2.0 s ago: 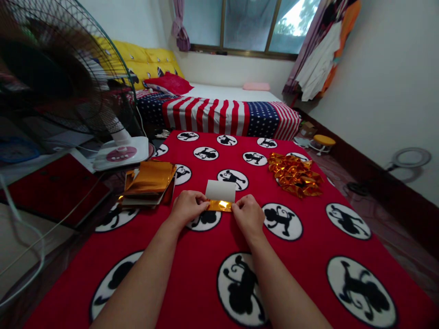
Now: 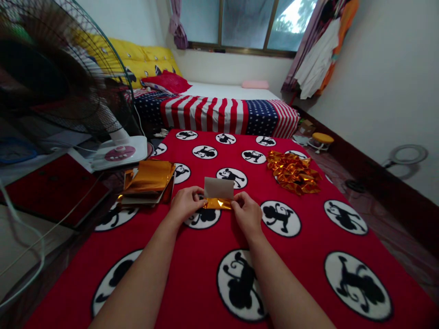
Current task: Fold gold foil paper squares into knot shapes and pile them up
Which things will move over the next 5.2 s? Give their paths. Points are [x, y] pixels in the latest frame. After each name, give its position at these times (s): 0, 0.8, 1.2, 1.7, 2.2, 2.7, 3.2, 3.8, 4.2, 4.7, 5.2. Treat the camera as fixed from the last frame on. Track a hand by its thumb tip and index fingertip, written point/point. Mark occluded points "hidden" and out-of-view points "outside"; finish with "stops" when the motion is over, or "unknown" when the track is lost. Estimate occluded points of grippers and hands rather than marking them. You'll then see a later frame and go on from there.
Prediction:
left hand: [206, 201]/[204, 196] [217, 195]/[214, 192] [221, 199]/[218, 195] [221, 199]/[217, 196] [224, 203]/[220, 201] [223, 204]/[220, 202] [221, 201]/[218, 199] [220, 198]/[217, 196] [216, 193]/[214, 199] stops
right hand: [235, 202]/[234, 202] [232, 198]/[237, 200] [231, 199]/[235, 201] [226, 200]/[230, 193] [226, 202]/[230, 189] [226, 203]/[230, 190] [228, 202]/[233, 189] [228, 198]/[231, 203] [231, 196]/[234, 203] [230, 196]/[234, 204] [231, 196]/[232, 200]

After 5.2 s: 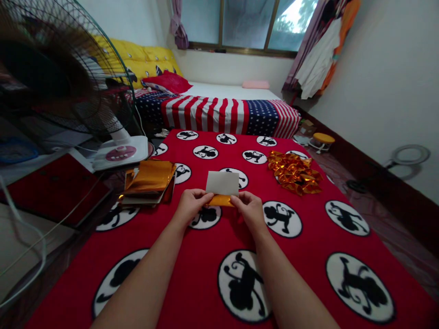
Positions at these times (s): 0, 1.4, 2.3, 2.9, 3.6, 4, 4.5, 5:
left hand: [216, 194]/[212, 200] [212, 198]/[208, 200] [216, 203]/[216, 202] [215, 203]/[216, 201] [214, 202]/[216, 201] [219, 204]/[214, 201] [204, 203]/[215, 201] [217, 202]/[213, 202]
right hand: [232, 196]/[233, 201] [233, 201]/[234, 205] [223, 201]/[231, 202] [223, 203]/[233, 201] [239, 207]/[236, 201] stops

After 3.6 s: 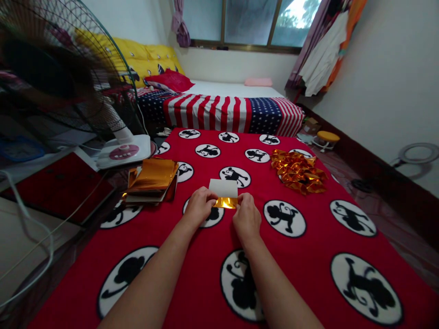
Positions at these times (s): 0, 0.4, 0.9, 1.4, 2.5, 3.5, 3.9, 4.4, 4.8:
left hand: [217, 200]/[218, 200] [221, 203]/[217, 200] [207, 202]/[217, 200] [219, 201]/[215, 201] [218, 201]/[216, 201] [204, 199]/[209, 195] [219, 199]/[210, 185] [217, 199]/[212, 181] [212, 189]/[203, 176]
right hand: [242, 206]/[239, 200] [241, 206]/[238, 200] [242, 206]/[239, 201] [242, 205]/[239, 201] [237, 206]/[238, 198] [245, 205]/[243, 198] [235, 198]/[245, 192] [233, 199]/[244, 189] [226, 205]/[229, 204]

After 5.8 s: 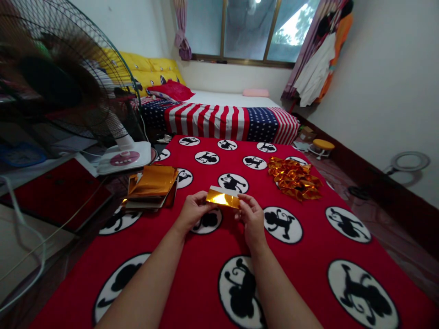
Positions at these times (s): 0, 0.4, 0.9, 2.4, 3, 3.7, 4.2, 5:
gold foil paper square with grey backing: [223, 196] [213, 194] [222, 207] [222, 214] stops
left hand: [218, 204]/[218, 197] [204, 188]/[205, 188] [216, 196]/[208, 183] [222, 209]/[222, 200] [222, 209]/[221, 202] [220, 205]/[218, 201] [219, 208]/[220, 204] [220, 208]/[222, 205]
right hand: [241, 200]/[240, 196] [247, 198]/[242, 193] [235, 203]/[238, 194] [227, 210]/[228, 202] [227, 208]/[228, 201] stops

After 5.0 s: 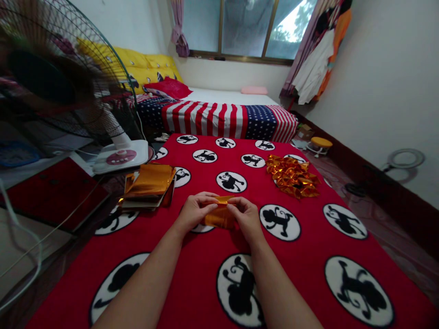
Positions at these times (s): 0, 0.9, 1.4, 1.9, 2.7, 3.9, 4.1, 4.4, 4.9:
left hand: [218, 206]/[220, 203] [219, 205]/[221, 205] [220, 204]/[222, 206] [216, 203]/[216, 203] [213, 200]/[212, 198] [214, 201]/[212, 200] [215, 201]/[212, 201] [214, 201]/[211, 201] [214, 201]/[208, 201]

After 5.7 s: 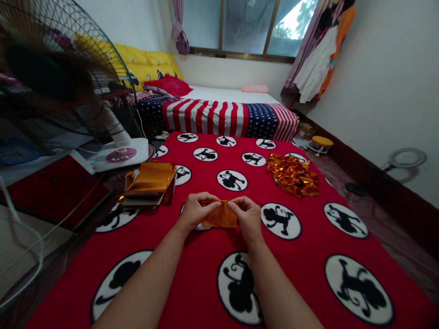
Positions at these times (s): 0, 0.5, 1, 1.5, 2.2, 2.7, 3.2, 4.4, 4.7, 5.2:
gold foil paper square with grey backing: [220, 215] [219, 217] [215, 220] [214, 221] [218, 222] [218, 217] [219, 216] [215, 219] [211, 214] [218, 217]
left hand: [222, 203]/[220, 203] [222, 204]/[223, 204] [220, 205]/[221, 208] [220, 206]/[219, 209] [222, 207]/[222, 209] [218, 201]/[217, 200] [217, 200]/[216, 199] [216, 205]/[217, 207] [213, 201]/[212, 203] [219, 202]/[218, 203]
right hand: [229, 202]/[231, 204] [227, 203]/[230, 206] [223, 208]/[226, 207] [224, 208]/[226, 210] [224, 207]/[225, 209] [229, 204]/[229, 207] [229, 204]/[229, 207] [232, 208]/[230, 210] [240, 200]/[239, 202] [227, 204]/[227, 206]

